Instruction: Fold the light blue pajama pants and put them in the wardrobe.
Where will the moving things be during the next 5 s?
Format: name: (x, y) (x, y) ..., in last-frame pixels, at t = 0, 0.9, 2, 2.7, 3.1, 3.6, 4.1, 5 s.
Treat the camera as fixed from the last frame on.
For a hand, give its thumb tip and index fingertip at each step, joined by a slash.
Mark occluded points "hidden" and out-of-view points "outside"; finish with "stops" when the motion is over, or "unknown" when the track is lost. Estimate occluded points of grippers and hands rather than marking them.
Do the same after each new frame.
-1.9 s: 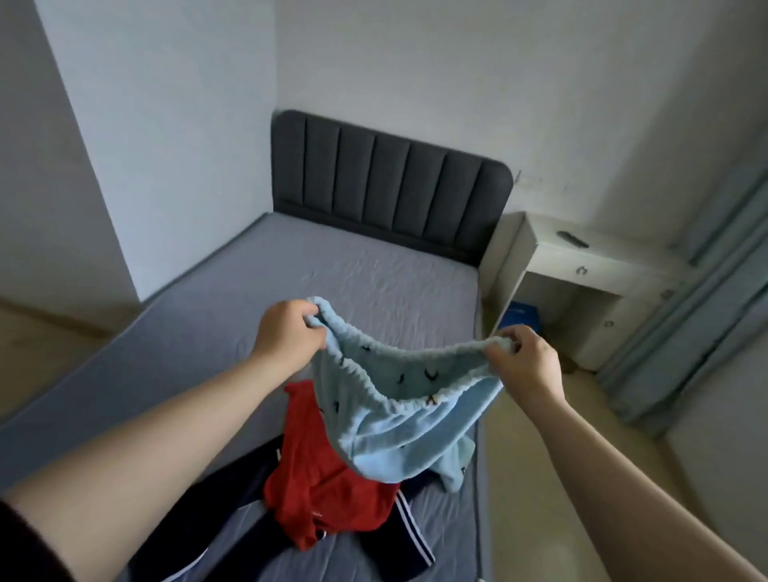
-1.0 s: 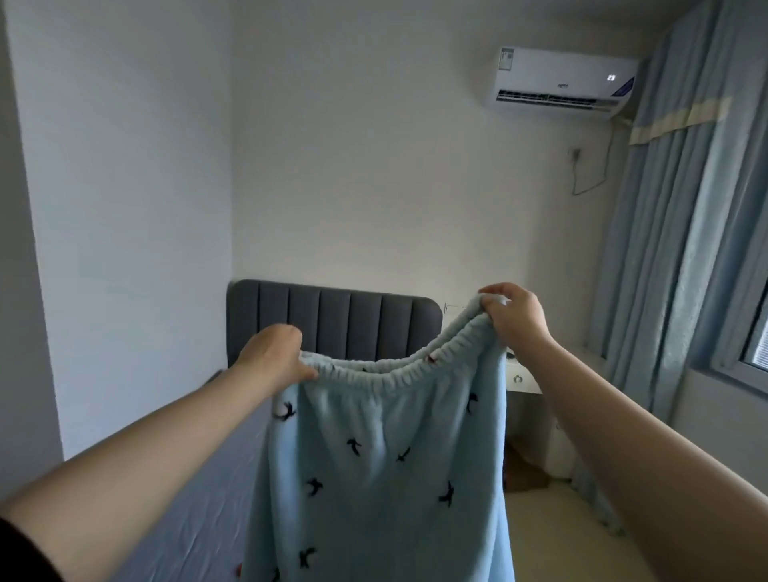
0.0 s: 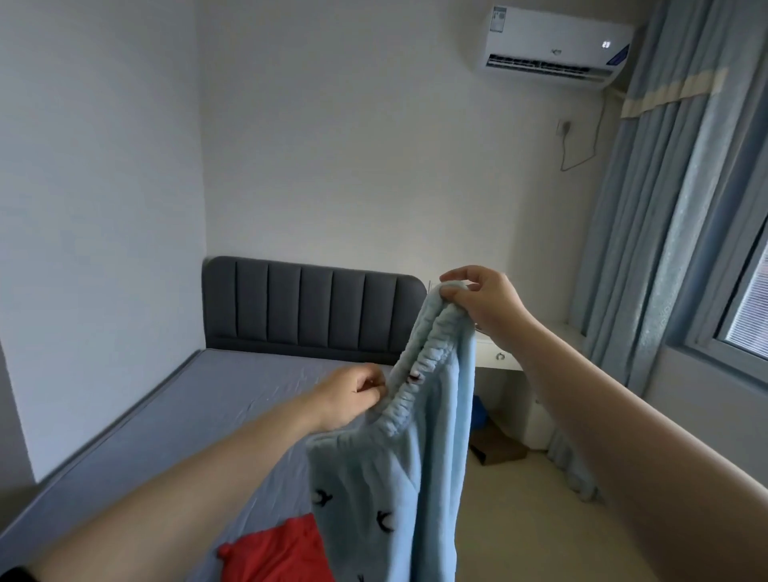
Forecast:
light blue pajama pants: (400, 480) (424, 511) (398, 532) (380, 515) (384, 504) (375, 503) (362, 504) (374, 489)
left hand: (383, 392)/(383, 400) (407, 452)/(396, 423) (277, 406)/(261, 423) (260, 367)/(253, 373) (293, 364)/(256, 386) (283, 365)/(247, 383) (275, 396)/(272, 391) (376, 316)/(367, 313)
right hand: (443, 289)/(440, 282) (485, 311)/(452, 315) (529, 353)/(514, 361) (504, 376)/(510, 388) (511, 345)/(503, 348) (485, 332)/(480, 326) (483, 329)/(476, 327) (416, 317)/(448, 295)

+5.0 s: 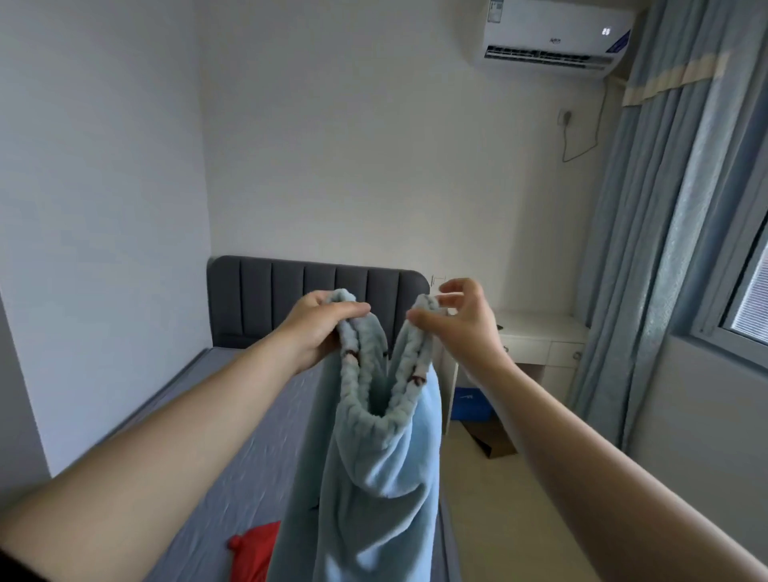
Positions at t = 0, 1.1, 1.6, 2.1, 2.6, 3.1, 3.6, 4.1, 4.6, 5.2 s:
light blue pajama pants: (370, 474) (360, 462) (353, 461) (368, 477) (368, 487) (363, 484) (396, 479) (446, 493) (558, 520) outside
left hand: (370, 308)/(362, 306) (360, 316)/(360, 304) (321, 349)/(306, 323) (363, 350)/(355, 340) (366, 319)/(367, 321) (352, 293)/(354, 294) (317, 296)/(308, 294) (388, 333)/(348, 329) (516, 326)/(489, 330) (393, 472)/(372, 475)
right hand: (408, 308)/(440, 286) (403, 377)/(424, 385) (413, 329)/(410, 304) (397, 326)/(406, 285) (445, 446)/(446, 476) (437, 452)/(428, 471) (482, 430)/(490, 413) (530, 477)/(524, 462) (661, 479)/(661, 481) outside

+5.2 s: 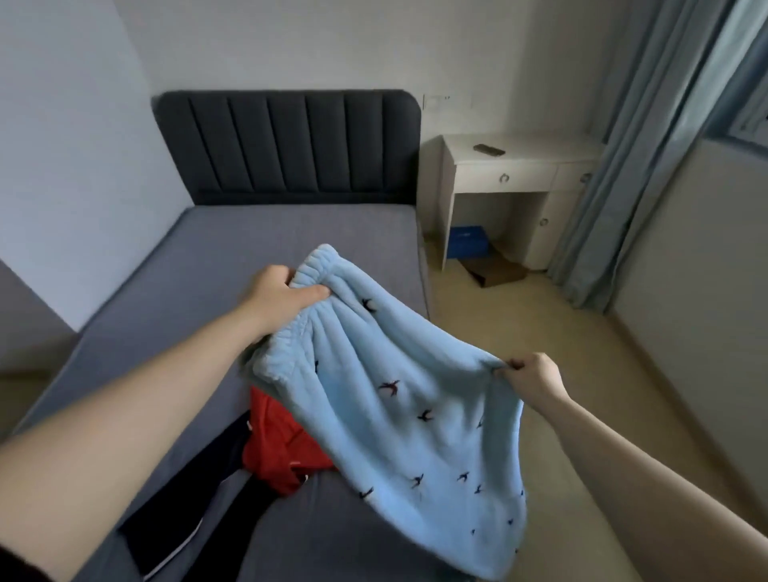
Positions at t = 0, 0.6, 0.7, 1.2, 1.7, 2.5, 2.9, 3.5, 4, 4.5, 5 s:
light blue pajama pants: (406, 426) (255, 492) (230, 499) (172, 528) (198, 517) (238, 514) (252, 516) (252, 524) (256, 523) (260, 507) (262, 507)
left hand: (329, 289)/(310, 296) (94, 441)/(93, 447) (67, 455)/(68, 457) (15, 522)/(17, 522) (87, 508)/(79, 506) (276, 480)/(280, 458) (276, 519)/(256, 526) (245, 470)/(247, 468) (252, 461)/(252, 457) (252, 431)/(252, 431) (285, 438)/(287, 429)
right hand: (497, 376)/(506, 383) (270, 408)/(272, 414) (241, 415)/(243, 420) (174, 445)/(175, 450) (197, 455)/(199, 437) (325, 489)/(329, 487) (305, 530)/(309, 535) (299, 477)/(302, 470) (299, 471)/(299, 470) (311, 442)/(323, 446) (329, 458)/(337, 456)

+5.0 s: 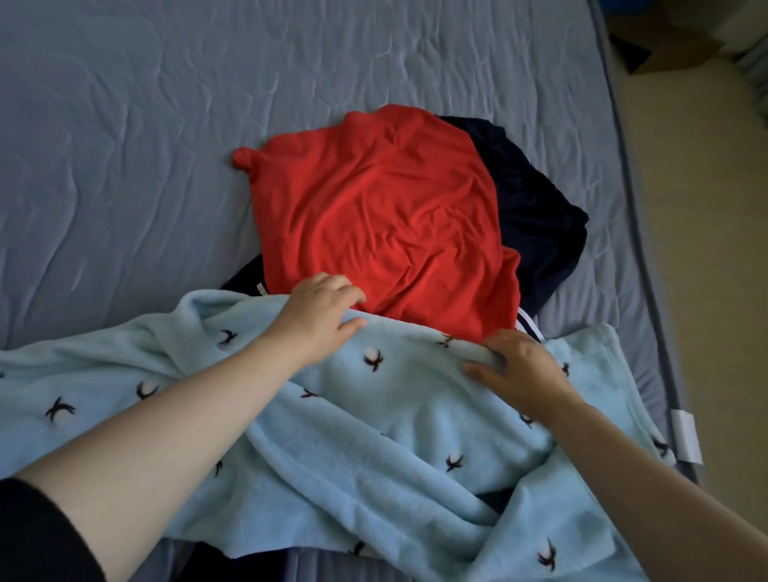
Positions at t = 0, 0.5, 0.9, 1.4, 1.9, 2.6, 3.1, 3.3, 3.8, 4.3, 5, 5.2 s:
light blue pajama pants: (318, 426) (346, 430) (359, 421) (395, 430) (426, 423) (436, 418) (366, 422) (366, 422) (304, 426) (303, 415) (302, 432) (301, 434)
left hand: (366, 315)/(365, 292) (415, 320)/(406, 325) (412, 304)/(409, 301) (537, 328)/(525, 311) (540, 301)/(530, 304) (566, 309)/(561, 302) (524, 384)/(524, 375) (450, 425)/(453, 420) (270, 501)/(276, 485) (282, 489)/(293, 479) (316, 369)/(312, 374) (327, 348)/(323, 351)
right hand: (465, 365)/(481, 361) (531, 376)/(559, 382) (583, 327)/(608, 338) (641, 412)/(655, 435) (687, 417)/(721, 461) (656, 368)/(662, 373) (614, 458)/(610, 436) (536, 488)/(530, 468) (373, 530)/(377, 502) (383, 498)/(387, 511) (438, 472)/(469, 483) (485, 426)/(532, 455)

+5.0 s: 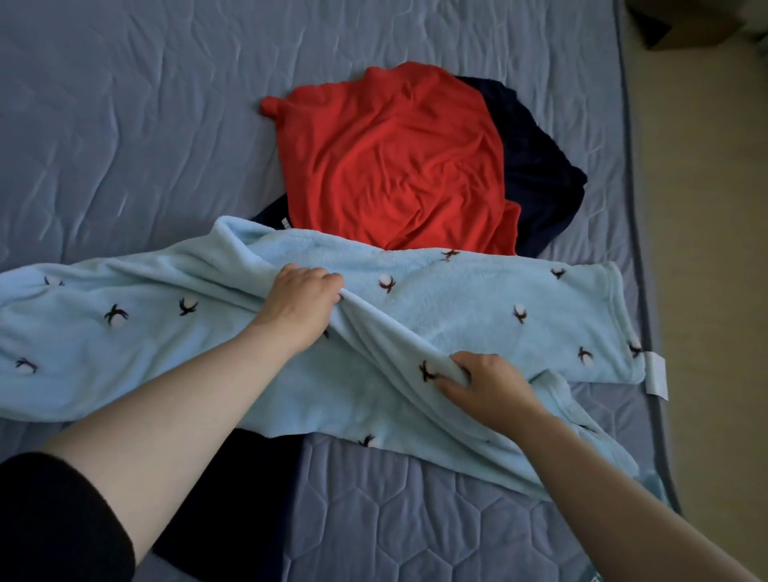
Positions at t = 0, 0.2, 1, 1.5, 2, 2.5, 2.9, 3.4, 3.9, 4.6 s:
light blue pajama pants: (318, 348) (319, 349) (330, 341) (361, 336) (393, 329) (399, 335) (408, 330) (420, 335) (425, 337) (400, 326)
left hand: (334, 286)/(331, 292) (344, 270)/(341, 275) (345, 245)/(343, 251) (397, 256)/(391, 252) (439, 251)/(433, 251) (473, 255)/(452, 258) (471, 244)/(458, 244) (483, 252)/(469, 238) (483, 263)/(475, 246) (504, 321)/(488, 292)
right hand: (435, 375)/(460, 386) (477, 340)/(514, 363) (542, 346)/(566, 351) (580, 340)/(595, 336) (617, 328)/(644, 333) (609, 298)/(607, 306) (609, 282)/(612, 302) (614, 316)/(635, 336) (615, 323)/(635, 337) (619, 328)/(650, 304)

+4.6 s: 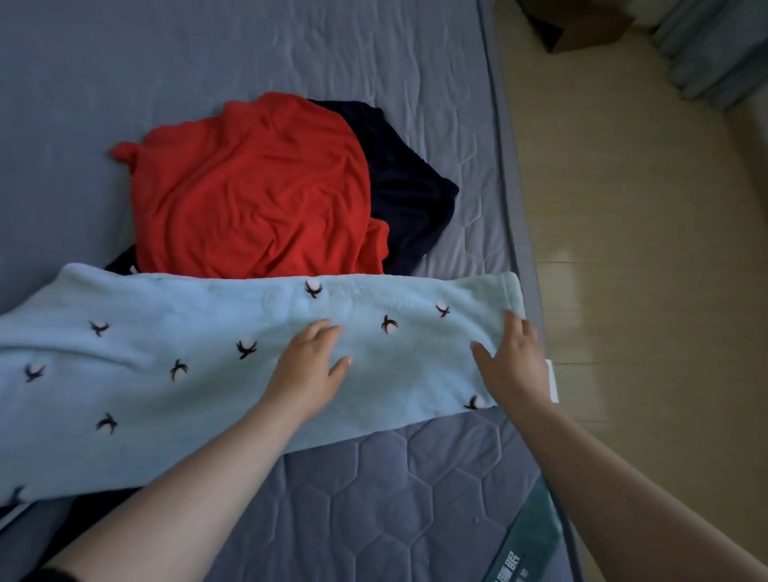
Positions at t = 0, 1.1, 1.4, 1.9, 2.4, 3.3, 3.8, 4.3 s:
light blue pajama pants: (228, 372) (128, 387) (116, 381) (24, 397) (209, 360) (264, 364) (266, 368) (297, 364)
left hand: (349, 350)/(338, 320) outside outside outside (142, 448)/(177, 399) (230, 439)/(204, 368) (384, 399)/(383, 364) (428, 409)/(428, 360)
right hand: (473, 341)/(505, 311) (90, 380)/(109, 332) (41, 375)/(75, 335) (66, 347)/(109, 340) (285, 317)/(271, 338) (301, 368)/(317, 366) (493, 377)/(497, 378) (497, 354)/(507, 360)

